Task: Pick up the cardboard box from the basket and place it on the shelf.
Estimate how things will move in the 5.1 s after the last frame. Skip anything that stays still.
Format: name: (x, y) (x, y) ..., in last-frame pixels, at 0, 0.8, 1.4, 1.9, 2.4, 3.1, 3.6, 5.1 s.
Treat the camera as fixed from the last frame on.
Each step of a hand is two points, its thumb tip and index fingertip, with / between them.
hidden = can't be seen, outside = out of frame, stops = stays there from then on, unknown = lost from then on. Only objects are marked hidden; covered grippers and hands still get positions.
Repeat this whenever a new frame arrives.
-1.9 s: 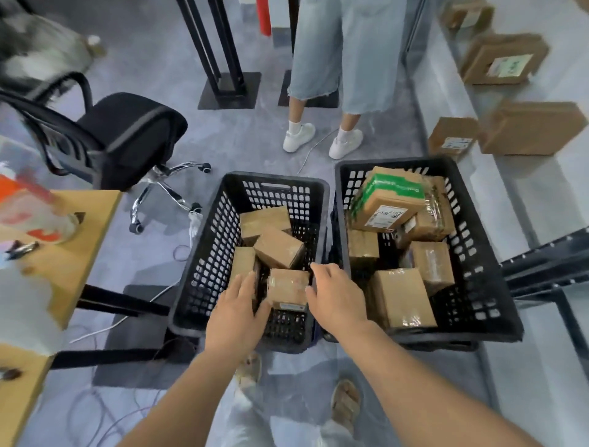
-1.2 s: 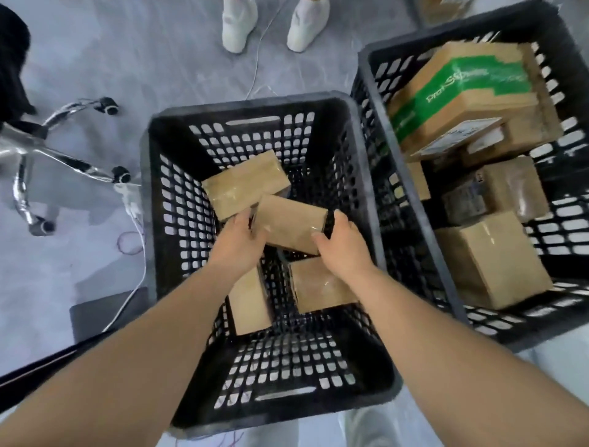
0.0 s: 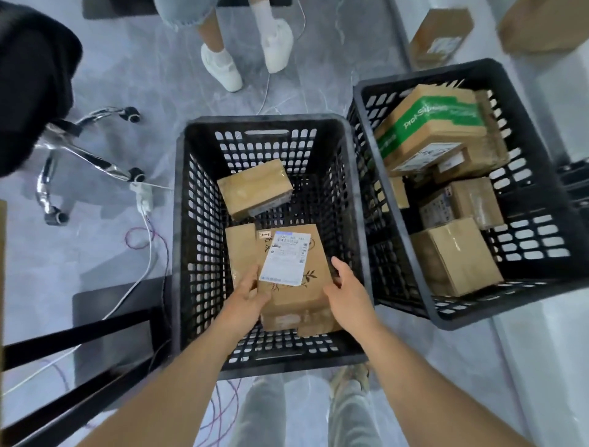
cardboard box with leaf print, labeled 1-1: (293, 269) (299, 243) (431, 80) hidden hidden hidden hidden hidden
left hand: (270, 290)/(270, 264) (267, 300)/(259, 227) (295, 229)/(297, 32) unknown
right hand: (326, 276)/(334, 252) (335, 289)/(338, 236) (460, 248)/outside unknown

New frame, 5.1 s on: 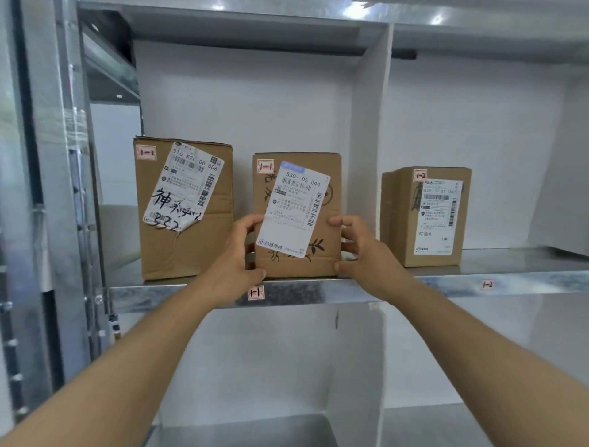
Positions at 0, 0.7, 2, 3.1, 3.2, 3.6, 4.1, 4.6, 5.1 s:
right hand: (332, 266)/(328, 221) (335, 258)/(326, 221) outside unknown

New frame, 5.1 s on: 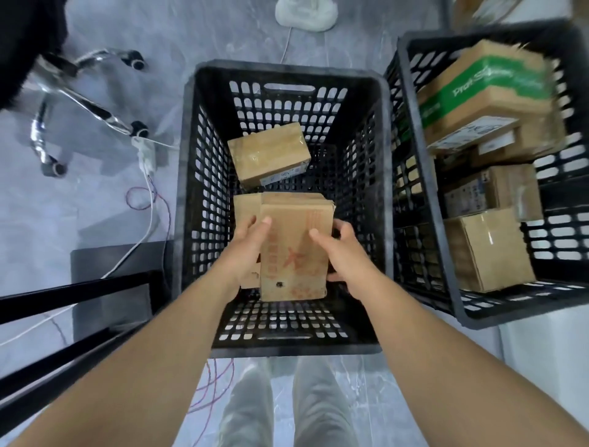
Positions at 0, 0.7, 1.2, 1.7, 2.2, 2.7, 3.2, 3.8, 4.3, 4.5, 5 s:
cardboard box with red print, labeled 1-2: (295, 247) (277, 239) (279, 230) (288, 217) (398, 102) hidden hidden hidden hidden hidden hidden
left hand: (272, 214)/(263, 220) (249, 245)/(252, 231) (260, 261)/(248, 213) (264, 273)/(265, 194) (305, 235)/(316, 43) unknown
right hand: (308, 230)/(323, 224) (301, 243)/(305, 235) (298, 264)/(310, 219) (315, 265)/(322, 198) (420, 251)/(481, 113) unknown

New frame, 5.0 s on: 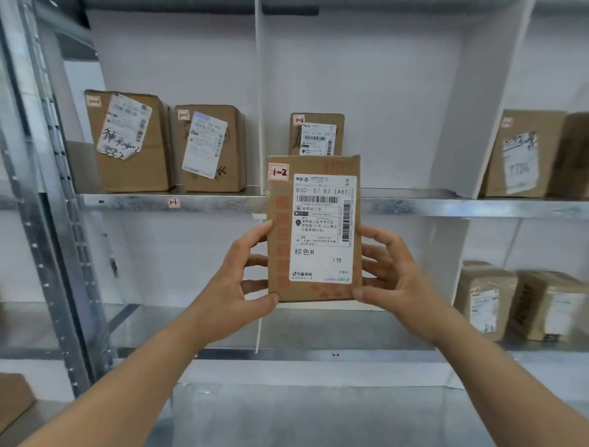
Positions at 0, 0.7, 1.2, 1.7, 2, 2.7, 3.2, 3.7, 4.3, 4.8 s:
cardboard box with red print, labeled 1-2: (314, 229) (394, 158) (411, 154) (402, 155) (400, 156) (402, 158) (402, 158) hidden hidden hidden
left hand: (284, 295)/(274, 223) (366, 214)/(369, 155) (402, 194)/(409, 145) (392, 191)/(404, 145) (393, 190)/(404, 145) (400, 187)/(393, 173) (340, 312)/(326, 309) outside/(204, 445) outside unknown
right hand: (349, 294)/(354, 231) (428, 215)/(441, 164) (444, 196)/(455, 156) (435, 189)/(435, 154) (434, 187)/(433, 153) (433, 189)/(433, 177) (349, 310)/(346, 307) outside/(249, 403) outside unknown

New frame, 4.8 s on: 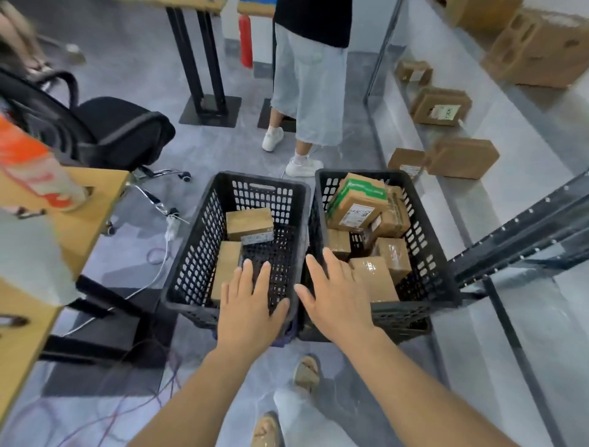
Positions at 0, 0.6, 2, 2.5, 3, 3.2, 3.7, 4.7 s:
long cardboard box marked 7786, labeled 2-1: (227, 269) (227, 269) (241, 274) (239, 278) (240, 261) (239, 246) (245, 176) (320, 48)
left hand: (287, 295)/(264, 258) (249, 263)/(235, 238) (234, 286)/(229, 270) (236, 295)/(225, 279) (226, 276)/(226, 258) (225, 265)/(227, 246) (227, 215)/(228, 173) (274, 133)/(290, 56)
right hand: (297, 285)/(312, 257) (279, 253)/(284, 240) (261, 280)/(268, 280) (250, 292)/(254, 286) (249, 273)/(253, 266) (249, 260)/(254, 247) (259, 219)/(269, 182) (326, 154)/(356, 70)

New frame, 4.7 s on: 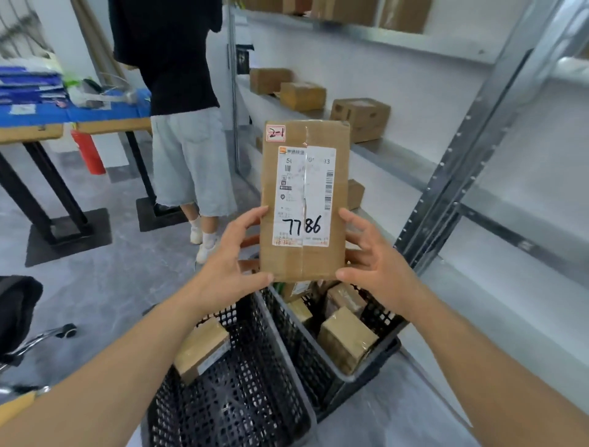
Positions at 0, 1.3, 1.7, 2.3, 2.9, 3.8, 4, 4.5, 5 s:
long cardboard box marked 7786, labeled 2-1: (305, 201) outside outside outside (557, 186) (545, 183) stops
left hand: (277, 275)/(267, 207) outside outside (520, 260)/(567, 206) (474, 232)/(506, 191) (490, 212)/(513, 191) (495, 207)/(503, 188) (499, 203)/(509, 182) (494, 205)/(502, 181)
right hand: (332, 273)/(338, 208) outside outside outside (523, 248)/(558, 212) (522, 232)/(535, 212) (525, 225)/(540, 219) (527, 222)/(542, 212) (528, 222)/(542, 213)

